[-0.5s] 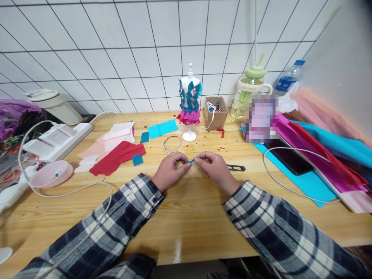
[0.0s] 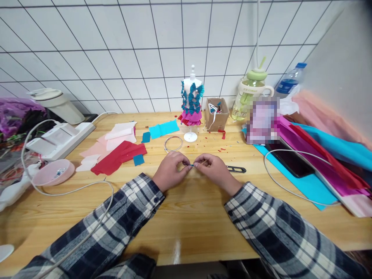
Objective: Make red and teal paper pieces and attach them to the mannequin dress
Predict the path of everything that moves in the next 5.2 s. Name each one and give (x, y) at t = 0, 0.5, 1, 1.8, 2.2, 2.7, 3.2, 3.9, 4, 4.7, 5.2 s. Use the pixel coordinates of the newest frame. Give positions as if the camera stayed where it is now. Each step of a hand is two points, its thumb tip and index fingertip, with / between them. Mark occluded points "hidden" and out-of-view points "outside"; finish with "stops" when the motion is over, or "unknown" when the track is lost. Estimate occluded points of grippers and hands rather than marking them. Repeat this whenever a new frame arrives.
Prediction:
black thread snips: (235, 169) (235, 169) (235, 169) (235, 169) (228, 167) (199, 161) (195, 163) (209, 158) (208, 158) (205, 157) (215, 155)
left hand: (192, 167)/(190, 167) (192, 165)/(190, 166) (193, 161)/(193, 162) (194, 165)/(193, 166) (191, 162)/(191, 164) (192, 160)/(190, 163) (193, 163)/(192, 166) (193, 160)/(194, 159) (193, 160)/(194, 158) (187, 157)/(187, 151) (192, 169)/(193, 167)
right hand: (195, 165)/(194, 164) (194, 165)/(192, 165) (194, 160)/(200, 161) (196, 160)/(195, 159) (236, 172)/(235, 168) (202, 161)/(200, 164) (197, 164)/(198, 171) (207, 161)/(209, 160) (208, 162)/(208, 155) (202, 165)/(199, 163) (201, 167)/(200, 168)

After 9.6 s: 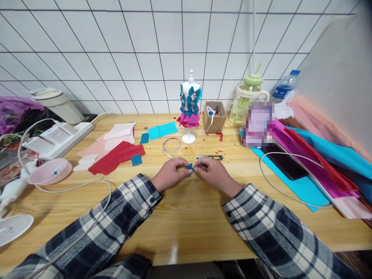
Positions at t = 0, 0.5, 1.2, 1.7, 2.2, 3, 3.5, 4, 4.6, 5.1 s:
small teal paper bow: (191, 167) (191, 167) (194, 164) (192, 161) (192, 163) (191, 165) (192, 166) (196, 159) (206, 126) (192, 107)
small mannequin with paper dress: (190, 105) (190, 105) (190, 105) (190, 105) (190, 105) (190, 105) (190, 105) (189, 104) (195, 96) (188, 96)
left hand: (194, 172)/(193, 171) (193, 172)/(191, 173) (191, 166)/(190, 167) (190, 164)/(190, 160) (190, 163)/(188, 164) (190, 164)/(188, 165) (191, 165)/(189, 167) (185, 141)/(182, 135) (191, 133)/(193, 135) (190, 132)/(191, 138)
right hand: (196, 170)/(194, 170) (194, 171)/(193, 169) (194, 166)/(196, 166) (193, 164)/(195, 163) (193, 165)/(194, 165) (190, 169)/(193, 168) (190, 169)/(192, 169) (198, 160)/(198, 162) (206, 126)/(207, 130) (193, 104)/(195, 110)

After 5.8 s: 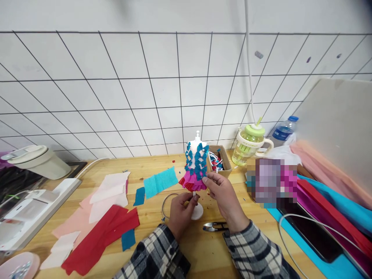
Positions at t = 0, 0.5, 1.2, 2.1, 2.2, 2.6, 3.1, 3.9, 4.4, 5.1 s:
black thread snips: (216, 227) (216, 227) (216, 227) (226, 233) (229, 234) (231, 235) (231, 237) (235, 244) stops
small mannequin with paper dress: (196, 165) (196, 165) (198, 166) (205, 186) stops
teal paper square: (128, 239) (128, 239) (128, 239) (128, 239) (128, 239) (128, 239) (130, 243) (199, 263) (194, 246) (196, 258)
thin white tape roll: (171, 206) (171, 206) (171, 206) (171, 206) (171, 206) (171, 206) (171, 206) (171, 206) (175, 206) (166, 231)
left hand: (197, 196)/(198, 201) (199, 197)/(199, 202) (197, 193)/(198, 194) (173, 223)/(176, 208) (149, 229)/(153, 217) (127, 236)/(131, 227) (127, 253)/(131, 244) (199, 256)/(203, 254) (167, 219)/(169, 214) (164, 261)/(169, 257)
right hand: (202, 178)/(203, 178) (203, 178)/(209, 182) (220, 196)/(223, 196) (239, 244)/(232, 238) (239, 243)/(234, 238) (239, 242)/(235, 236) (240, 242)/(237, 236) (208, 269)/(204, 243) (202, 265)/(195, 254) outside/(190, 248)

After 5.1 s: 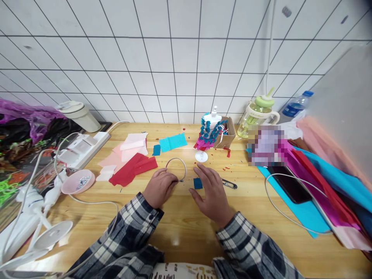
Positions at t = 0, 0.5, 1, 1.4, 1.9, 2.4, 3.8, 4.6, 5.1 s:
thin white tape roll: (176, 169) (170, 177) (180, 181) (182, 183) (183, 190) (188, 192) (188, 189) (170, 180) (167, 173)
left hand: (175, 182)/(177, 182) (172, 184)/(168, 185) (177, 191)/(189, 187) (184, 195)/(192, 187) (185, 190)/(191, 187) (187, 195)/(191, 197) (185, 191)/(190, 189) (176, 183)/(174, 169) (178, 183)/(180, 174)
right hand: (193, 189)/(194, 171) (187, 197)/(181, 195) (192, 195)/(190, 192) (189, 194)/(184, 187) (188, 190)/(184, 186) (190, 188)/(189, 189) (197, 179)/(192, 182) (189, 179)/(187, 178) (189, 181)/(188, 181)

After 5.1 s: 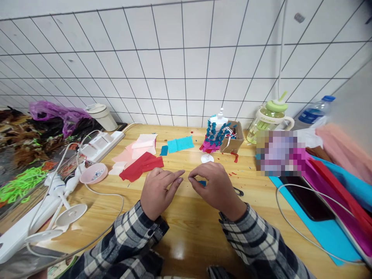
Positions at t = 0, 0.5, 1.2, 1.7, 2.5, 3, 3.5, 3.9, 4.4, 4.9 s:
thin white tape roll: (171, 170) (169, 164) (176, 172) (172, 171) (176, 173) (174, 176) (172, 173) (174, 174) (167, 162) (167, 162)
left hand: (181, 181)/(184, 172) (183, 179)/(183, 174) (182, 178)/(182, 180) (182, 181)/(182, 182) (176, 179)/(175, 158) (178, 185)/(177, 183) (179, 186)/(179, 188) (174, 177)/(174, 167) (183, 169)/(183, 175) (195, 185)/(193, 189)
right hand: (191, 179)/(191, 180) (190, 181)/(190, 181) (190, 183)/(182, 173) (186, 181)/(184, 182) (197, 173)/(193, 157) (191, 192)/(182, 183) (187, 185)/(180, 179) (189, 184)/(181, 178) (198, 187)/(202, 182) (202, 184)/(203, 178)

